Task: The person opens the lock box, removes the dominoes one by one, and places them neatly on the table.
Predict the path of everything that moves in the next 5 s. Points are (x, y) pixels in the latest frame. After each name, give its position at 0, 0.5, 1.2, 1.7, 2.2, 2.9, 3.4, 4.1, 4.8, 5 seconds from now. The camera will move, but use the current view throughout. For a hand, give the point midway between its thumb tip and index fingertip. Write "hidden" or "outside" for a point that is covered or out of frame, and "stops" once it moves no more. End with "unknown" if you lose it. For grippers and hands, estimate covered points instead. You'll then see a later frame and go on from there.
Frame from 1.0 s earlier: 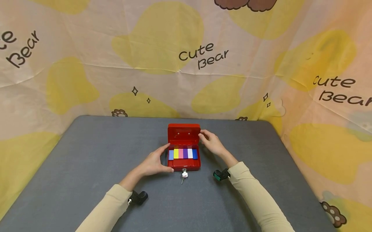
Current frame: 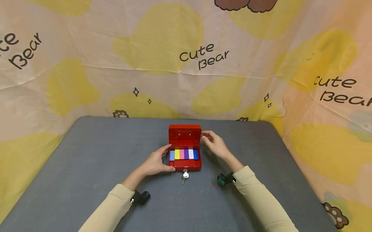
right hand: (200, 136) (200, 140) (188, 147) (179, 150) (171, 154) (170, 156) (170, 156) stops

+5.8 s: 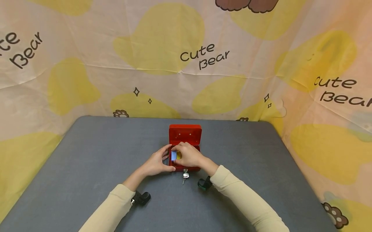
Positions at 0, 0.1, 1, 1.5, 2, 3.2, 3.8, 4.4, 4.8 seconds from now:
light blue domino: (174, 156) (175, 155) (185, 152) (196, 148) (206, 148) (210, 155) stops
right hand: (171, 156) (172, 156) (182, 153) (193, 149) (203, 148) (207, 155) (207, 155) (206, 151) (201, 149)

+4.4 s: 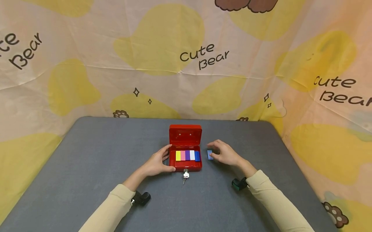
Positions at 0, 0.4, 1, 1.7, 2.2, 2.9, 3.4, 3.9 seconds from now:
right hand: (206, 151) (201, 149) (188, 150) (179, 153) (175, 156) (175, 156) stops

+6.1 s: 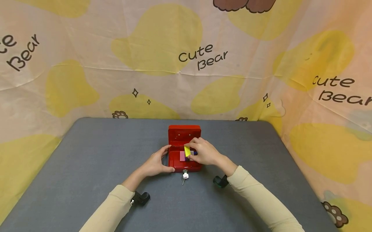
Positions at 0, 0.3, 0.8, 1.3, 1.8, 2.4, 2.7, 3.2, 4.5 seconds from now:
yellow domino: (187, 151) (192, 150) (200, 150) (207, 151) (210, 153) (215, 154) stops
right hand: (184, 153) (189, 151) (198, 151) (205, 151) (208, 153) (212, 155) (212, 155) (212, 155) (205, 150)

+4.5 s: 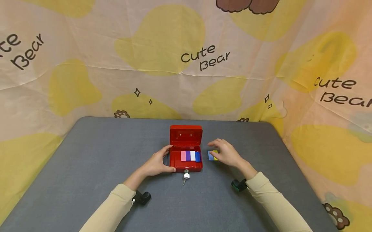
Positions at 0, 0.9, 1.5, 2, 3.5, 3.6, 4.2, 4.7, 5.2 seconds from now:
right hand: (207, 150) (191, 150) (184, 153) (181, 158) (179, 157) (178, 157) (178, 158) (178, 157) (181, 155)

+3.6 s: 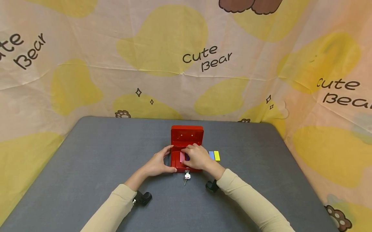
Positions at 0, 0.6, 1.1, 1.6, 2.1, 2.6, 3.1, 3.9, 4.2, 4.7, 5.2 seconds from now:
pink domino: (183, 157) (182, 158) (183, 157) (185, 154) (192, 154) (200, 154) (208, 153) (219, 153) (222, 154) stops
right hand: (180, 157) (179, 158) (179, 158) (182, 155) (188, 155) (197, 155) (205, 154) (216, 153) (219, 154) stops

